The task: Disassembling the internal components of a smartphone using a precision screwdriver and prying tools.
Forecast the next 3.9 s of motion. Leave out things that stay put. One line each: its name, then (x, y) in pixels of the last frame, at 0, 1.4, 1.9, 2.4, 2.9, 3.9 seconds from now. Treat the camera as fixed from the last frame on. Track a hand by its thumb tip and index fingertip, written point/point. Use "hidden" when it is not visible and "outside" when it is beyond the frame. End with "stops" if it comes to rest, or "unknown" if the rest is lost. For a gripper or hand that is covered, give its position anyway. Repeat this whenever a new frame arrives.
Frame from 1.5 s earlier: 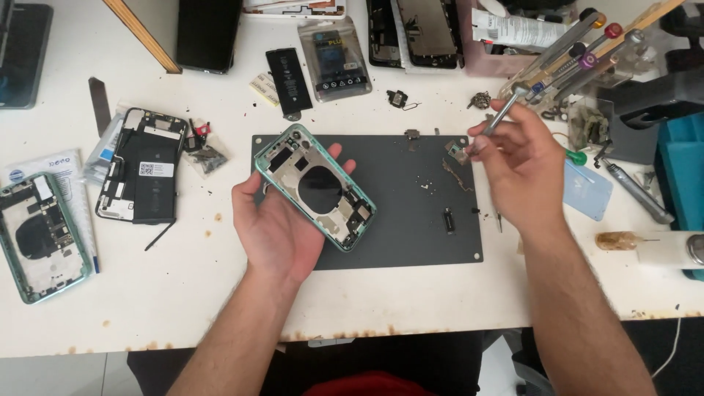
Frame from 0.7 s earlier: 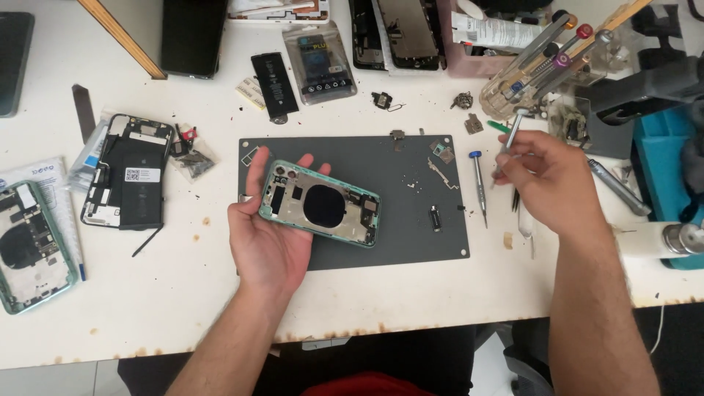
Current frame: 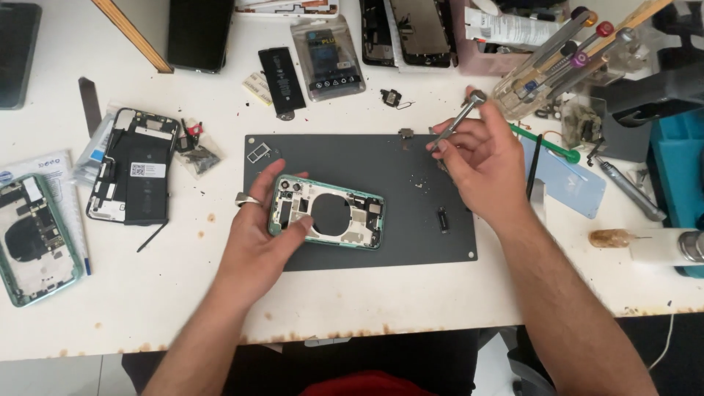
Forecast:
teal open phone housing: (328, 213) (341, 215) stops
silver precision screwdriver: (455, 122) (458, 120) (461, 121) (460, 118) (458, 119) (419, 188)
left hand: (304, 228)/(281, 165) (331, 252)/(301, 191) (334, 250)/(304, 193) (334, 251)/(304, 195) (334, 251)/(302, 195) (329, 246)/(300, 188)
right hand: (442, 146)/(465, 93) (444, 143)/(480, 89) (448, 140)/(482, 91) (447, 138)/(479, 89) (445, 140)/(475, 92) (412, 204)/(431, 168)

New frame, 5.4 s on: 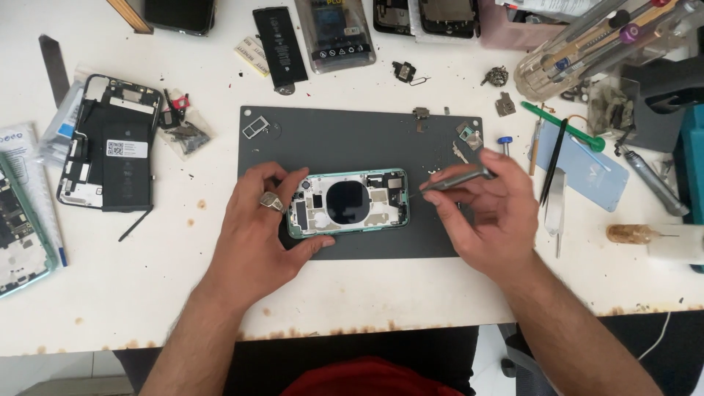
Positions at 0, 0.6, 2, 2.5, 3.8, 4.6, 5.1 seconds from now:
silver precision screwdriver: (455, 180) (439, 183) (432, 202) (434, 204) (440, 202) (606, 146) (458, 181)
right hand: (434, 203)/(481, 159) (422, 203)/(453, 160) (419, 205)/(439, 191) (422, 208)/(442, 190) (425, 207)/(434, 187) (632, 132)/(629, 115) (450, 188)/(439, 169)

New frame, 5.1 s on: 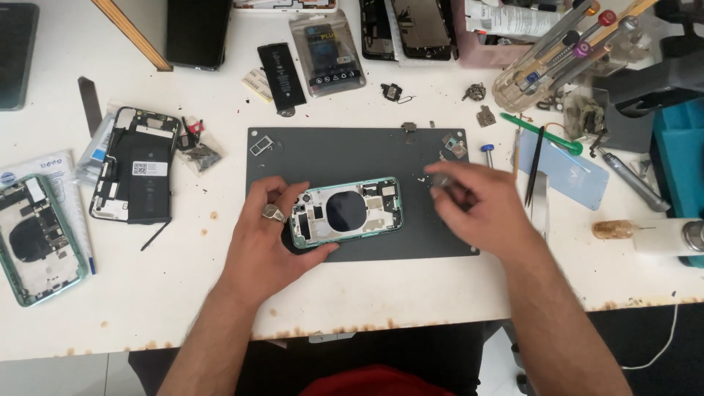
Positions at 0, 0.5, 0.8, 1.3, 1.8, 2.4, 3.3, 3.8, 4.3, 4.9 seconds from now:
silver precision screwdriver: (441, 183) (425, 207) (423, 208) (452, 182) (456, 179) (547, 149) (473, 207) (469, 210) (487, 207) (467, 211)
right hand: (435, 190)/(424, 173) (430, 203)/(407, 176) (424, 208)/(404, 177) (456, 185)/(440, 164) (458, 180)/(444, 167) (525, 140)/(516, 130) (463, 218)/(451, 193) (461, 223)/(450, 194) (476, 219)/(467, 189) (463, 222)/(451, 196)

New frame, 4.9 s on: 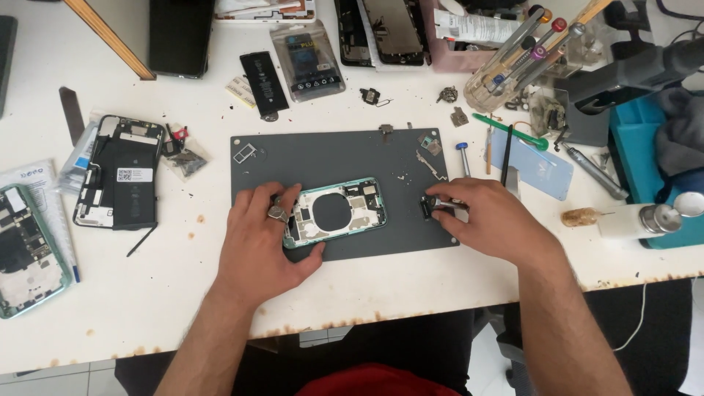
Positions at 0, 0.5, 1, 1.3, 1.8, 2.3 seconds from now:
silver precision screwdriver: (444, 204) (442, 203) (440, 199) (440, 200) (441, 195) (431, 193)
left hand: (320, 247)/(298, 190) (319, 248)/(298, 190) (318, 247)/(297, 190) (318, 248)/(297, 191) (347, 255)/(350, 194) (349, 252)/(345, 196)
right hand: (441, 214)/(429, 191) (434, 223)/(426, 193) (433, 227)/(427, 194) (433, 227)/(426, 194) (431, 226)/(426, 192) (419, 222)/(413, 187)

